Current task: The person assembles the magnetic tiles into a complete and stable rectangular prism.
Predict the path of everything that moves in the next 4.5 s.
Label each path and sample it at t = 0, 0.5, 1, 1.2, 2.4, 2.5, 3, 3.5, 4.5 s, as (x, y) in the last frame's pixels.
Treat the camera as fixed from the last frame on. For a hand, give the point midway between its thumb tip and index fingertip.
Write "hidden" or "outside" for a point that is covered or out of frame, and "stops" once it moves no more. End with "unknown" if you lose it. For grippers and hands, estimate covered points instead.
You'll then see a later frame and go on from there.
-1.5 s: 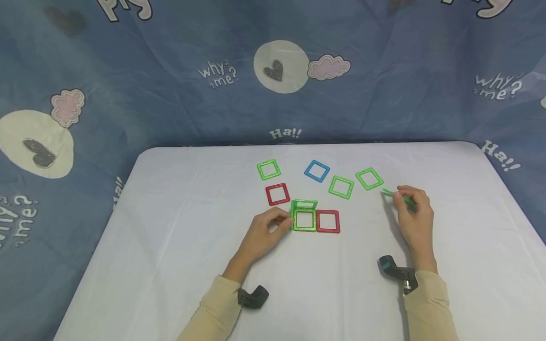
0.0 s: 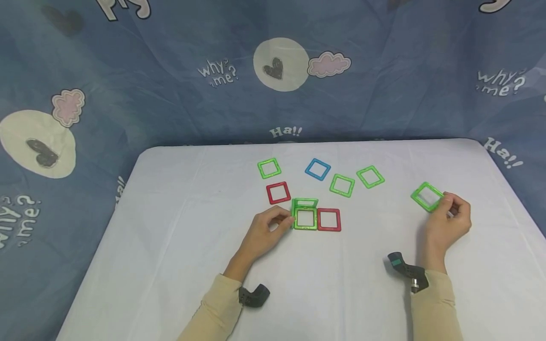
green square magnetic tile: (427, 197) (420, 194) (408, 192) (404, 192) (384, 193) (382, 193) (368, 195) (356, 198) (345, 200)
right hand: (437, 192) (428, 189) (415, 187) (411, 186) (389, 186) (387, 186) (373, 188) (359, 191) (348, 194)

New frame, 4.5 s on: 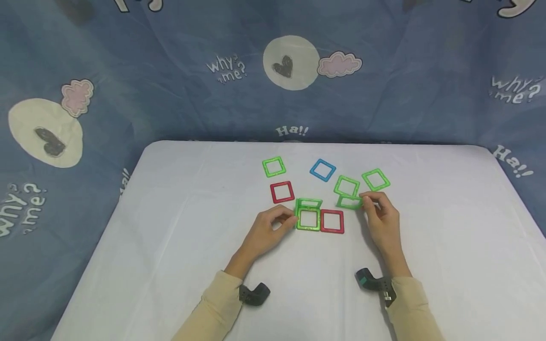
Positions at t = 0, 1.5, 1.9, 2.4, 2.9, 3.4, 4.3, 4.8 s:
green square magnetic tile: (350, 202) (345, 207) (338, 207) (335, 205) stops
right hand: (353, 196) (347, 201) (341, 201) (339, 202) stops

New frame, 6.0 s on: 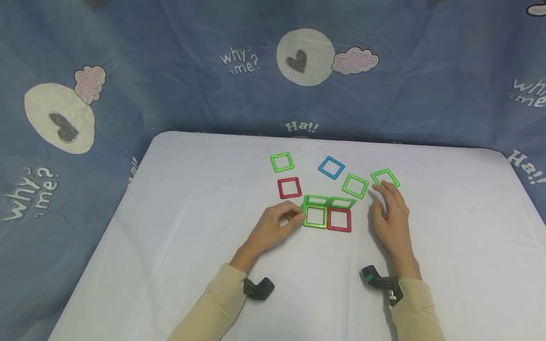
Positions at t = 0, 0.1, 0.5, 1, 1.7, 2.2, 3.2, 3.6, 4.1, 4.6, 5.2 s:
green square magnetic tile: (386, 180) (386, 180) (386, 179) (383, 186) (384, 194) (381, 196) (390, 202) (387, 205) (379, 207) (370, 213) (366, 217)
right hand: (365, 194) (366, 194) (367, 194) (370, 195) (369, 200) (367, 198) (381, 191) (380, 193) (374, 194) (365, 198) (360, 202)

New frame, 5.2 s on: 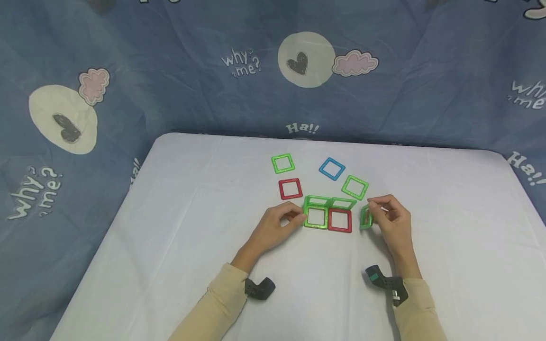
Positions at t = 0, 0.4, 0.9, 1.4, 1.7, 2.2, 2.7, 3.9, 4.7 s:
green square magnetic tile: (367, 217) (364, 219) (363, 220) (361, 221) (361, 220) (360, 220) (359, 220) (356, 217) (356, 217)
right hand: (361, 202) (358, 205) (356, 205) (355, 205) (355, 206) (354, 205) (354, 205) (350, 203) (357, 199)

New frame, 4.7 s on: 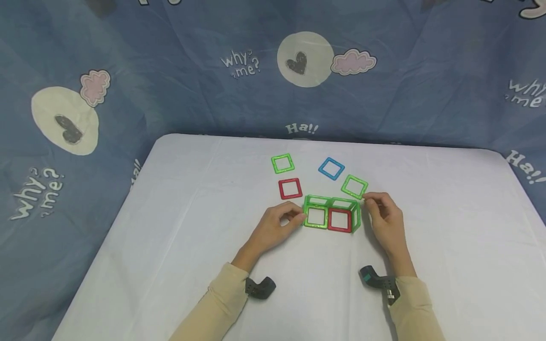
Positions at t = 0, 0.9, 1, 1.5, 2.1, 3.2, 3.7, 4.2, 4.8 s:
green square magnetic tile: (355, 187) (355, 187) (355, 189) (356, 192) (364, 192) (374, 185) (366, 185) (353, 192) (344, 203)
right hand: (356, 198) (352, 200) (352, 201) (351, 203) (364, 195) (379, 187) (373, 187) (361, 193) (347, 202)

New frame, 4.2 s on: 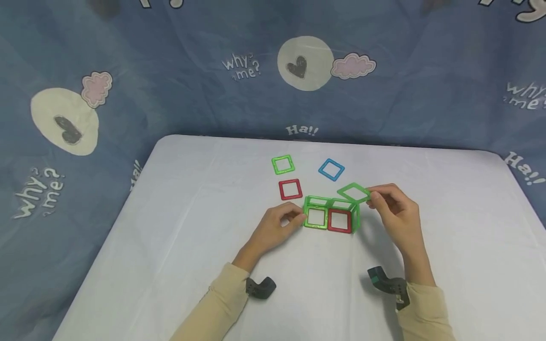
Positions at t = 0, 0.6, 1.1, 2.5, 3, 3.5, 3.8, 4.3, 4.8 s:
green square magnetic tile: (354, 193) (345, 204) (338, 208) (319, 221) (319, 224) (316, 227) stops
right hand: (362, 194) (348, 203) (339, 207) (322, 219) (320, 221) (317, 223) stops

